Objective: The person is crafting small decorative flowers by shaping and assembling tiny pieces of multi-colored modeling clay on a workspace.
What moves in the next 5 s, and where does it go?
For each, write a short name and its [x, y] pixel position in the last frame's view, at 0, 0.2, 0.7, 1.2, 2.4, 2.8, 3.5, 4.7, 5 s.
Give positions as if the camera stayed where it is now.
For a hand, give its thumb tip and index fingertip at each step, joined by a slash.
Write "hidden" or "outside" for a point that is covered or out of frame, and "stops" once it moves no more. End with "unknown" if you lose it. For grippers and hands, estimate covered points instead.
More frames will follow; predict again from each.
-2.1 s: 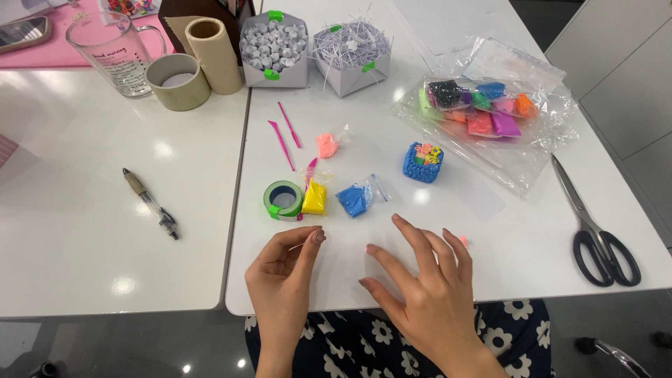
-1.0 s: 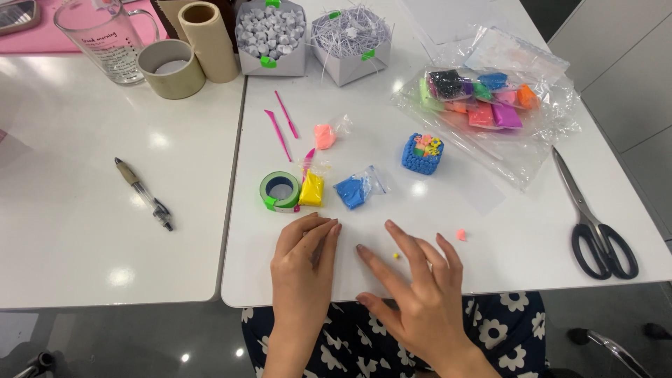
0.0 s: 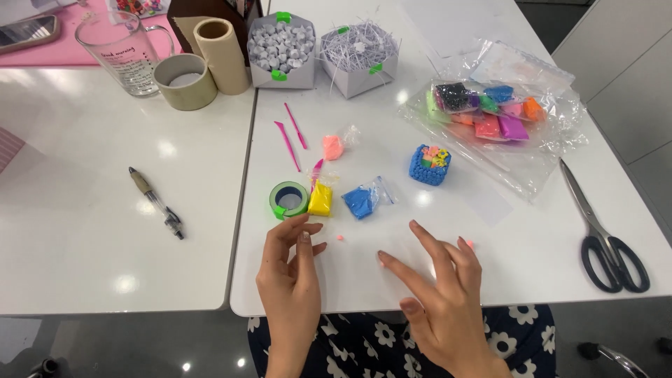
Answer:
pink clay lump: [470, 245] [470, 245] [470, 245] [470, 245] [470, 245] [468, 241] [453, 320] [382, 225] [383, 226]
left hand: [302, 235]/[306, 216] [304, 235]/[305, 216] [309, 238]/[312, 221] [396, 282]/[382, 253] [424, 298]/[397, 263] [422, 302]/[408, 274] [445, 306]/[464, 330] [333, 261]/[324, 237] [327, 260]/[319, 237]
right hand: [401, 300]/[377, 256] [419, 293]/[379, 253] [473, 265]/[407, 249] [462, 272]/[401, 251] [462, 258]/[435, 229] [466, 255]/[467, 232] [465, 315]/[456, 303] [387, 225]/[381, 220] [389, 228]/[383, 221]

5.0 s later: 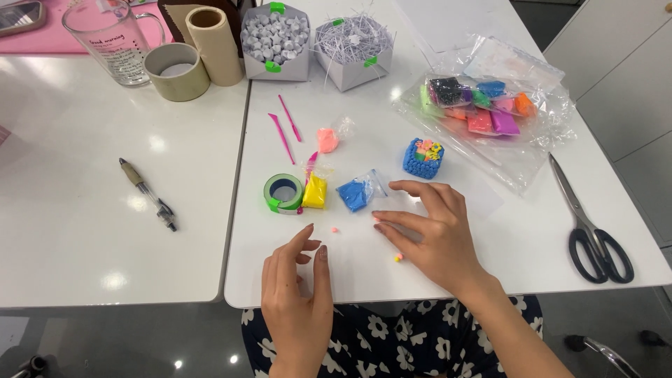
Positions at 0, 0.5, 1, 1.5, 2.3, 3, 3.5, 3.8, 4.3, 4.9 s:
pink clay lump: [376, 220] [435, 240] [444, 239] [444, 243] [445, 249] [455, 237] [394, 241] [392, 251] [396, 255] [398, 256]
left hand: [320, 254]/[313, 231] [321, 253]/[312, 232] [322, 255]/[312, 232] [323, 256]/[314, 233] [323, 258]/[314, 232] [326, 260]/[315, 232] [331, 260]/[321, 234] [331, 261]/[323, 236] [381, 277]/[355, 248] [396, 265]/[372, 243]
right hand: [382, 222]/[376, 215] [440, 244]/[439, 237] [444, 272]/[441, 234] [436, 286]/[430, 243] [472, 294]/[444, 245] [464, 253]/[458, 236] [404, 244]/[395, 239] [403, 245]/[386, 246] [435, 226]/[389, 247] [441, 228]/[391, 249]

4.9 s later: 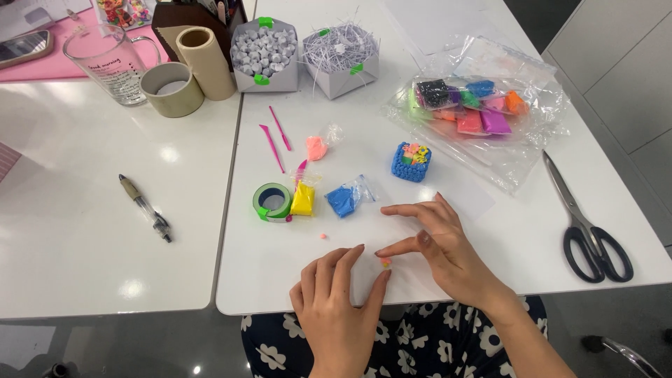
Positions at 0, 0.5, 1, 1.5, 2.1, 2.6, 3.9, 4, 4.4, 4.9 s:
small bag of pink clay: [318, 147] [318, 147] [318, 147] [318, 147] [401, 196] [453, 274] [444, 265] [446, 265] [454, 269] [452, 271]
left hand: [382, 269]/[358, 249] [328, 242]/[326, 236] [401, 218]/[401, 225] [353, 155]/[316, 122] [431, 216]/[429, 155] [468, 293]/[467, 234] [435, 262]/[416, 232] [435, 263]/[414, 229] [443, 264]/[431, 243] [440, 274]/[426, 245]
right hand: [419, 233]/[376, 254] [430, 225]/[391, 235] [407, 233]/[409, 205] [424, 223]/[423, 215] [455, 211]/[450, 201] [457, 270]/[445, 269] [457, 269]/[445, 261] [457, 274]/[444, 255] [451, 283]/[445, 261] [454, 285]/[458, 275]

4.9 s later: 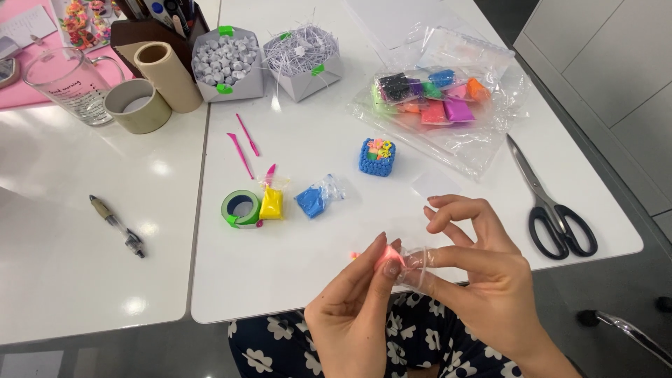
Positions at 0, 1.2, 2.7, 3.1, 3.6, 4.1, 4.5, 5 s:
small bag of pink clay: [397, 261] [278, 233] stops
pink clay petal piece: hidden [397, 254] [402, 297] [404, 306] [408, 298] [406, 304] [408, 294] [428, 263]
left hand: [396, 265]/[385, 238] [405, 257]/[396, 225] [400, 296]/[409, 296] [402, 304]/[411, 309] [398, 293]/[414, 293] [402, 300]/[410, 305] [393, 289]/[400, 297] [380, 283]/[393, 290]
right hand: [409, 275]/[410, 265] [473, 214]/[390, 248] [406, 298]/[403, 294] [410, 309]/[403, 306] [406, 299]/[399, 291] [409, 307]/[406, 303] [408, 297]/[398, 283] [427, 264]/[418, 263]

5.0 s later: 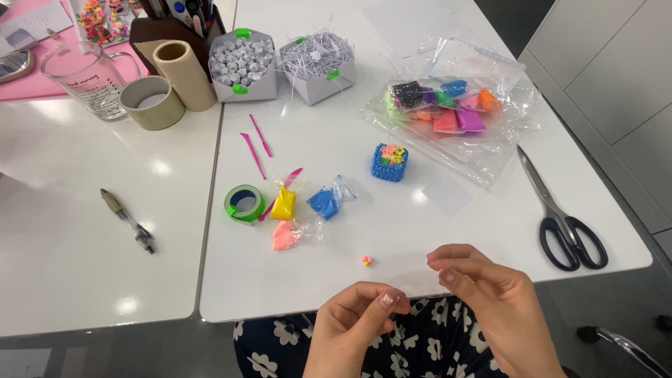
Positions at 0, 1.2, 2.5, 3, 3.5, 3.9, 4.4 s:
pink clay petal piece: [441, 272] [412, 307] [427, 301] [441, 298] [456, 279] [416, 245] hidden
left hand: [393, 290]/[405, 297] [403, 297]/[413, 307] [423, 300]/[437, 304] [420, 297]/[431, 307] [415, 295]/[425, 306] [310, 271]/[313, 258] [342, 248]/[346, 237]
right hand: [440, 273]/[430, 271] [414, 310]/[410, 289] [435, 298]/[430, 300] [451, 293]/[434, 283] [461, 273]/[449, 283] [421, 250]/[418, 244] [411, 270]/[404, 241]

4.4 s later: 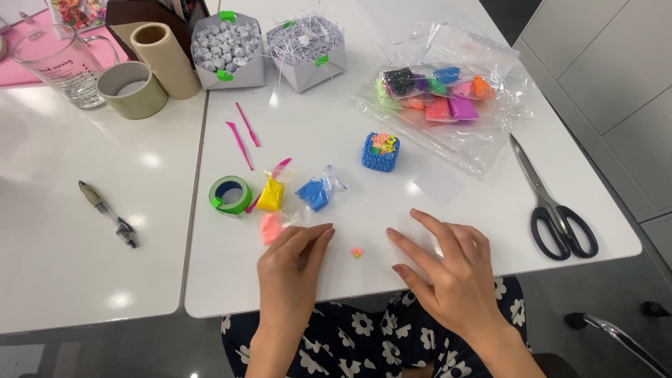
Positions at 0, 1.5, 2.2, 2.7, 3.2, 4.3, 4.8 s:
pink clay petal piece: hidden [424, 251] [395, 245] [374, 240] [360, 250] hidden hidden
left hand: [329, 238]/[332, 227] [313, 234]/[315, 212] stops
right hand: [399, 260]/[392, 231] [475, 272]/[431, 248] [386, 307]/[364, 254] [411, 289]/[391, 242] [401, 283]/[370, 250] [398, 292]/[359, 253] [397, 296]/[362, 256]

